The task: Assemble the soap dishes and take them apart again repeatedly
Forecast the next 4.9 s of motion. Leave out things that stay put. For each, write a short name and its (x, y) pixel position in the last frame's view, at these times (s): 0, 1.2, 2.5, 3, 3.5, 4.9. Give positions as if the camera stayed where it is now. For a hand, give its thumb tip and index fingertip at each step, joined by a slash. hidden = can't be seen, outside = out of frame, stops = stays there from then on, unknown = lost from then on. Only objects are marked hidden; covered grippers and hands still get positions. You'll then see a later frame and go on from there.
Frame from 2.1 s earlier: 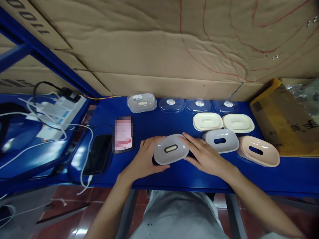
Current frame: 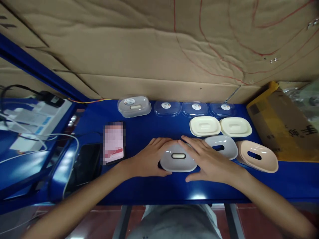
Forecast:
mauve-gray soap dish with cream base: (178, 157) (162, 139) (165, 142) (166, 142) (163, 109) (162, 106)
clear lid with round sticker: (167, 108) (165, 108) (165, 138) (166, 139) (163, 105) (162, 103)
blue-gray slotted soap dish: (222, 147) (222, 147) (222, 147) (222, 147) (222, 147) (175, 146)
left hand: (170, 173)/(179, 143) (155, 151)/(161, 127) (162, 154)/(160, 123) (161, 152)/(161, 124) (160, 145)/(162, 126) (165, 157)/(169, 130)
right hand: (187, 179)/(178, 141) (169, 118)/(166, 105) (172, 152)/(166, 134) (172, 153)/(166, 128) (167, 118)/(167, 100) (211, 137)/(203, 123)

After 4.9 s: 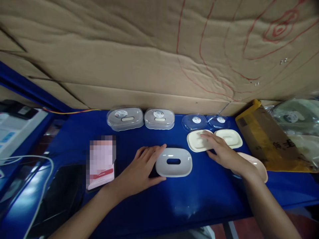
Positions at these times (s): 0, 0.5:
right hand: (208, 150)/(200, 136) (202, 156)/(198, 138)

